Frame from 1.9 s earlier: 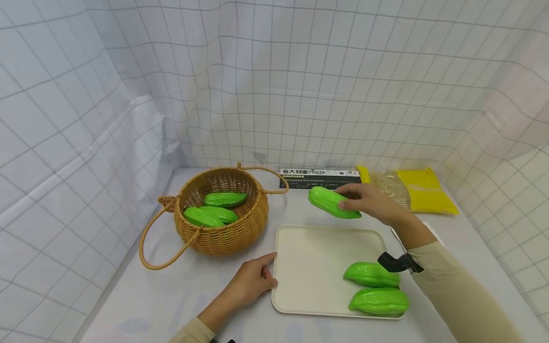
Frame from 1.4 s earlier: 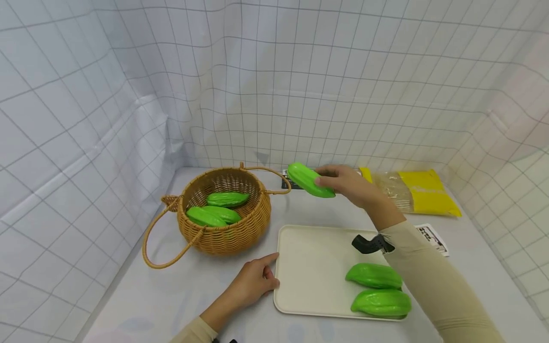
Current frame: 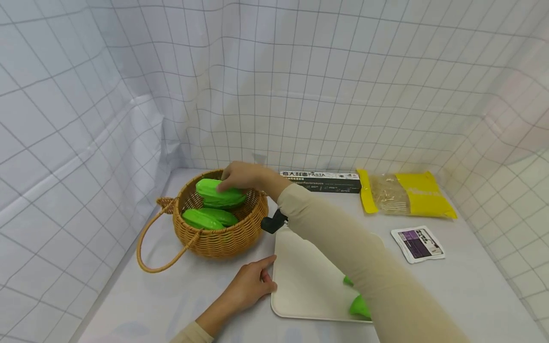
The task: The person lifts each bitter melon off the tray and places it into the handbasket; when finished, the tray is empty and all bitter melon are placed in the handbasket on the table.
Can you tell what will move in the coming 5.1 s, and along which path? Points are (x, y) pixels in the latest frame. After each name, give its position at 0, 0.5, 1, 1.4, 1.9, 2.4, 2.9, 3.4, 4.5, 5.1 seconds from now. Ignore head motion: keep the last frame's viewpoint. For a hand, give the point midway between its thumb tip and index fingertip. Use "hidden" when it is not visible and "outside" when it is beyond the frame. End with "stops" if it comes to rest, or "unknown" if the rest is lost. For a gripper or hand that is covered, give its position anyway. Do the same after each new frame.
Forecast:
green bitter melon: (220, 191) (211, 194) (210, 203) stops
green bitter melon: (348, 280) (348, 280) (348, 280) (348, 280) (348, 280) (348, 280) (348, 280) (380, 280) (372, 266) (363, 242)
right hand: (210, 191) (202, 194) (201, 190) (235, 200) (332, 237) (361, 252) (361, 262) (362, 270) (364, 260) (355, 235)

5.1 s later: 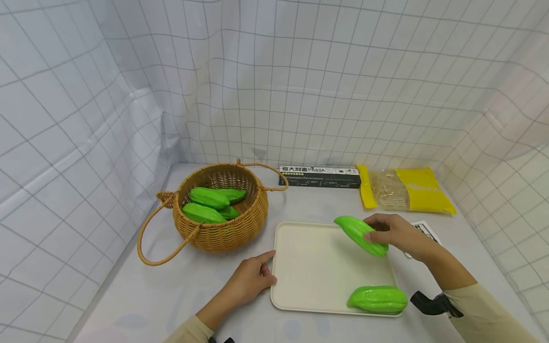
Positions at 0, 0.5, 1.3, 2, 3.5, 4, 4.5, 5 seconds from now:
green bitter melon: (362, 235) (331, 210) (257, 179) (227, 179) (238, 185) stops
right hand: (354, 230) (324, 205) (248, 174) (220, 175) (290, 223) (338, 254) (366, 268) (368, 277)

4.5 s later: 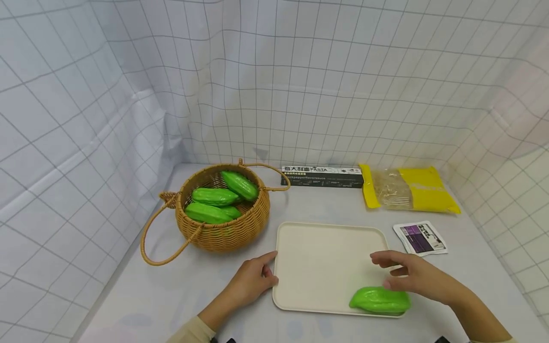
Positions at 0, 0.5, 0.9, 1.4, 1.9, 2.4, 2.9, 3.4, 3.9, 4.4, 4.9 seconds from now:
green bitter melon: (380, 300) (380, 300) (382, 303) (380, 303) (380, 299) (378, 277) (364, 239) (335, 204) (290, 183) (232, 182) (223, 194)
right hand: (368, 268) (370, 278) (369, 284) (370, 297) (369, 292) (369, 270) (352, 231) (323, 197) (277, 176) (217, 173) (209, 190)

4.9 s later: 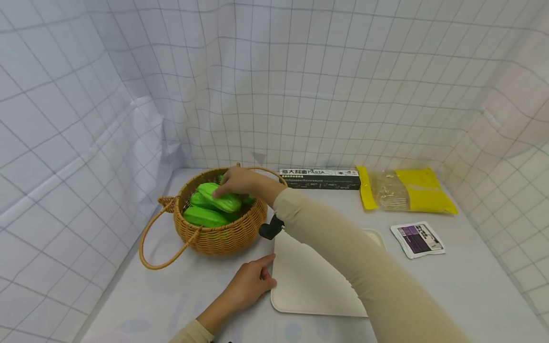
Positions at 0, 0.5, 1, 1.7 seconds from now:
green bitter melon: (220, 197) (221, 206) (222, 207) (230, 210)
right hand: (207, 193) (209, 205) (209, 199) (221, 185)

